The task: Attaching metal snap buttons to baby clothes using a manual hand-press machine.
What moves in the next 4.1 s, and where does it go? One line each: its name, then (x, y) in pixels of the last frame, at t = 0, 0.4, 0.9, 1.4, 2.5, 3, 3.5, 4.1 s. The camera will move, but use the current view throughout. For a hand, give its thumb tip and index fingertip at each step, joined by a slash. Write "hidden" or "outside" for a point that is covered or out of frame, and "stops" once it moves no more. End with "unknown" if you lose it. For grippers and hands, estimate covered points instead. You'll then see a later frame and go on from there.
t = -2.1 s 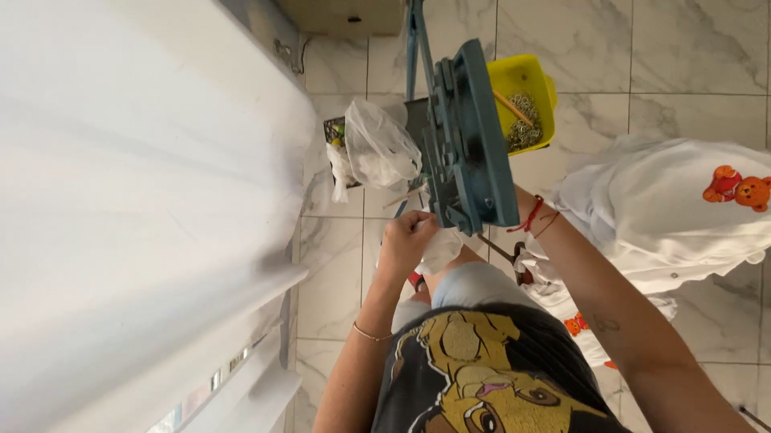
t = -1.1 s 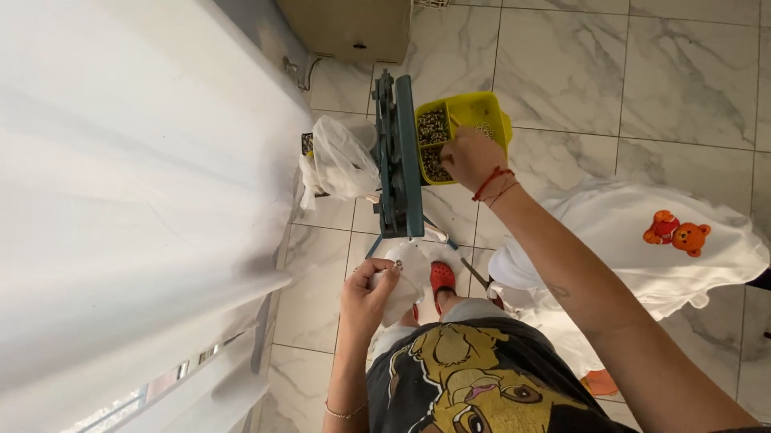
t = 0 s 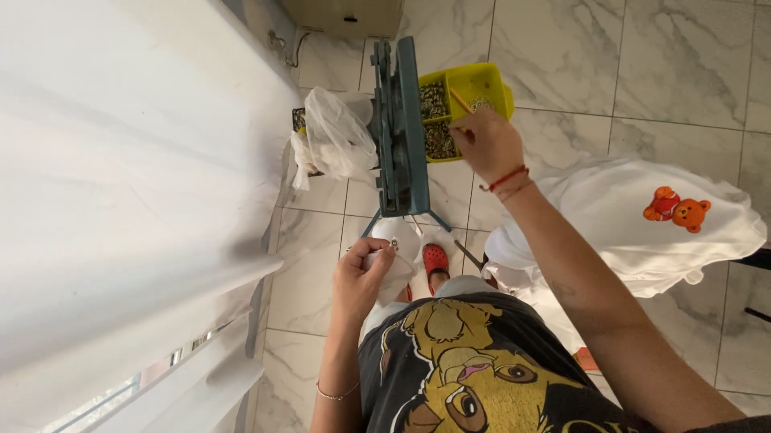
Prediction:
white baby shirt with teddy bear print: (399, 253) (397, 256) (388, 258) (382, 263) (345, 291) (381, 285) (376, 292) (397, 281)
left hand: (392, 254)/(392, 255) (393, 254)/(393, 254) (386, 258)/(387, 257) (380, 266)/(381, 265) (350, 339)/(326, 288) (367, 281)/(381, 279) (371, 283)/(367, 308) (395, 237)/(399, 234)
right hand: (453, 144)/(453, 144) (458, 141)/(461, 136) (411, 202)/(412, 201) (416, 203)/(416, 207) (374, 289)/(385, 284) (384, 264)/(377, 258) (391, 284)/(390, 282) (406, 227)/(406, 224)

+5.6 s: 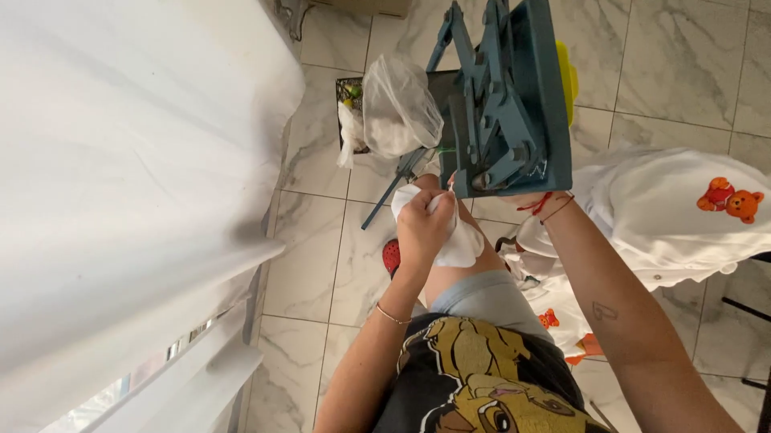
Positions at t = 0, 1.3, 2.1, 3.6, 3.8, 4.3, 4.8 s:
white baby shirt with teddy bear print: (455, 238) (485, 253) (498, 274) (483, 256) (482, 257) (478, 255) (465, 254)
left hand: (449, 198)/(449, 202) (474, 216)/(474, 213) (494, 234)/(487, 236) (479, 214)/(474, 218) (476, 215)/(472, 219) (472, 216)/(467, 220) (446, 222)/(446, 226)
right hand: (476, 174)/(478, 168) (529, 148)/(523, 141) (494, 74)/(500, 79) (523, 125)/(521, 124) (531, 114)/(529, 112) (528, 123)/(526, 119) (479, 176)/(479, 181)

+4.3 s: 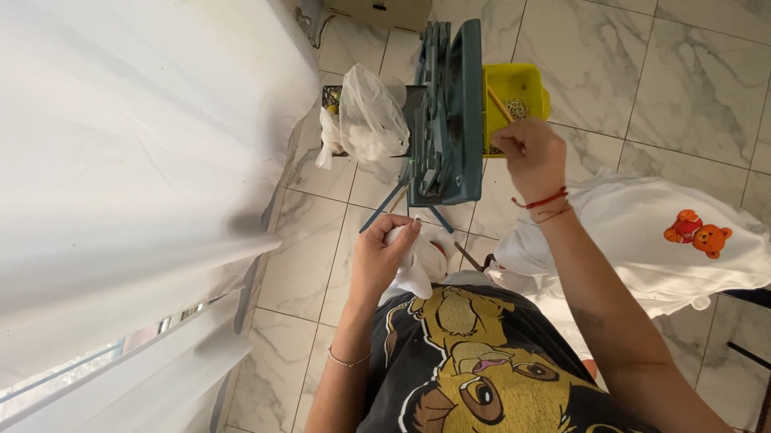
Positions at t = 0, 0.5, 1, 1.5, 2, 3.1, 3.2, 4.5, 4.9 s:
white baby shirt with teddy bear print: (422, 259) (410, 257) (407, 264) (450, 255) (654, 324) (678, 334) (671, 331) (675, 280) (669, 269)
left hand: (418, 221)/(416, 224) (394, 224)/(397, 229) (390, 234)/(394, 239) (475, 290)/(473, 283) (631, 319)/(654, 290) (703, 327)/(704, 310) (703, 332)/(708, 318) (644, 266)/(648, 249) (638, 312)/(648, 311)
right hand: (492, 139)/(489, 135) (443, 186)/(443, 190) (433, 188)/(429, 191) (496, 260)/(476, 263) (677, 352)/(679, 345) (648, 325)/(699, 301) (651, 325)/(690, 307) outside outside

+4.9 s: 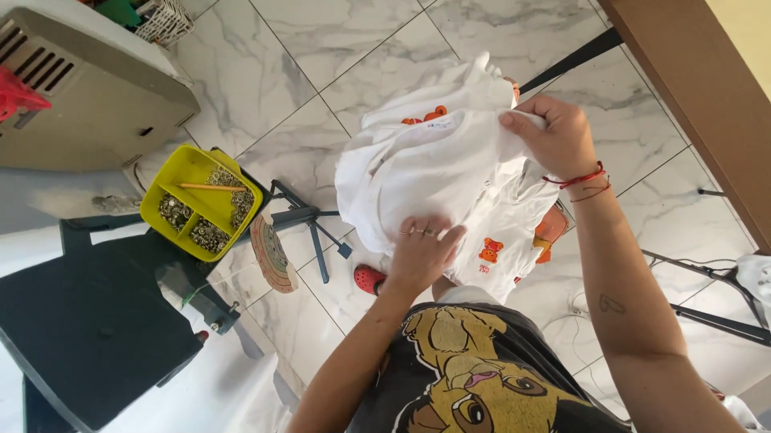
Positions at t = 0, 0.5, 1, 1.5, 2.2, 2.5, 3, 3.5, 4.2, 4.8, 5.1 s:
white baby shirt with teddy bear print: (436, 180) (433, 179) (412, 175) (405, 178) (397, 178) (397, 180) (396, 220) (284, 330) (226, 419) (226, 382) (220, 375)
left hand: (449, 234)/(456, 226) (468, 252)/(472, 237) (379, 189)/(370, 189) (373, 193)/(370, 197) (368, 202)/(362, 199) (369, 204)/(363, 200) (375, 235)/(367, 225) (267, 384)/(252, 373) (211, 415)/(223, 398) (201, 360)/(210, 352) (197, 347)/(206, 341)
right hand: (505, 113)/(512, 114) (499, 106)/(511, 105) (397, 196)/(391, 182) (396, 192)/(392, 183) (381, 202)/(385, 187) (382, 212)/(391, 192) (402, 232)/(403, 221) (313, 351)/(306, 345) (229, 399)/(232, 394) (201, 349)/(201, 334) (170, 345)/(185, 327)

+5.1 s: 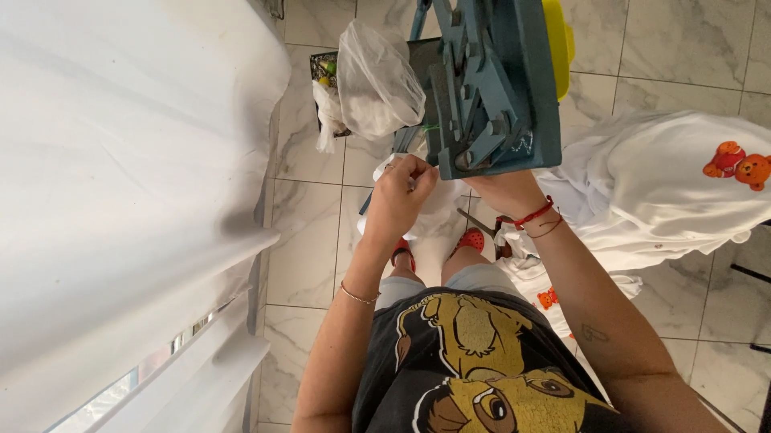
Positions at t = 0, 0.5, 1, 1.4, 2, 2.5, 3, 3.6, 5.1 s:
white baby shirt with teddy bear print: (434, 212) (427, 202) (426, 203) (432, 210) (451, 226) (463, 230) (467, 245) (464, 255) (469, 217)
left hand: (432, 172)/(431, 174) (429, 171)/(427, 175) (432, 174)/(429, 176) (424, 196)/(427, 187) (449, 247)/(431, 230) (473, 256)/(474, 240) (464, 224)/(438, 207) (440, 253)/(446, 241) (456, 241)/(468, 234)
right hand: (445, 150)/(450, 147) (445, 149)/(451, 147) (451, 170)/(456, 165) (453, 192)/(450, 186) (462, 240)/(454, 239) (480, 241)/(484, 248) (472, 264)/(475, 263) (489, 40)/(487, 52) (488, 115)/(490, 119)

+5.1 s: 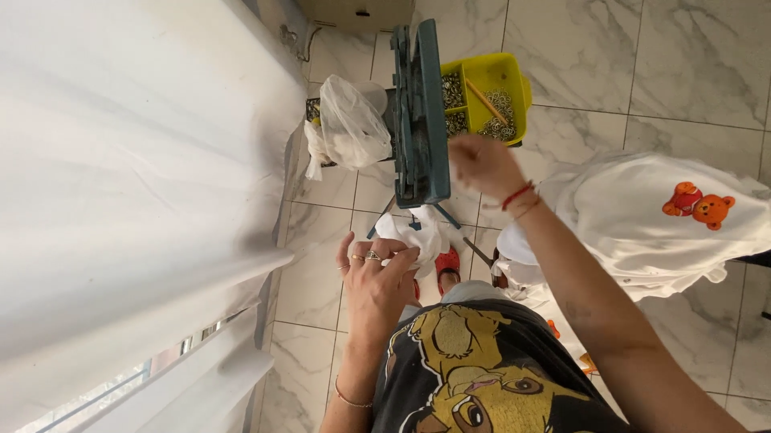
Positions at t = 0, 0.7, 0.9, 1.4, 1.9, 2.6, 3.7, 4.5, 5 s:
white baby shirt with teddy bear print: (419, 241) (428, 235) (427, 234) (420, 233) (425, 238) (647, 283) (691, 228) (677, 230) (675, 245)
left hand: (409, 261)/(415, 255) (422, 256)/(423, 250) (424, 255)/(419, 245) (422, 245)/(413, 235) (430, 260)/(423, 248) (607, 209)/(601, 197) (705, 281)/(718, 243) (628, 229)/(613, 230) (612, 243)/(604, 229)
right hand: (450, 153)/(452, 156) (481, 125)/(480, 120) (442, 165)/(443, 167) (425, 188)/(422, 199) (453, 228)/(427, 217) (738, 267)/(746, 265) (642, 295)/(645, 286) (683, 284)/(673, 288) (707, 316)/(716, 310)

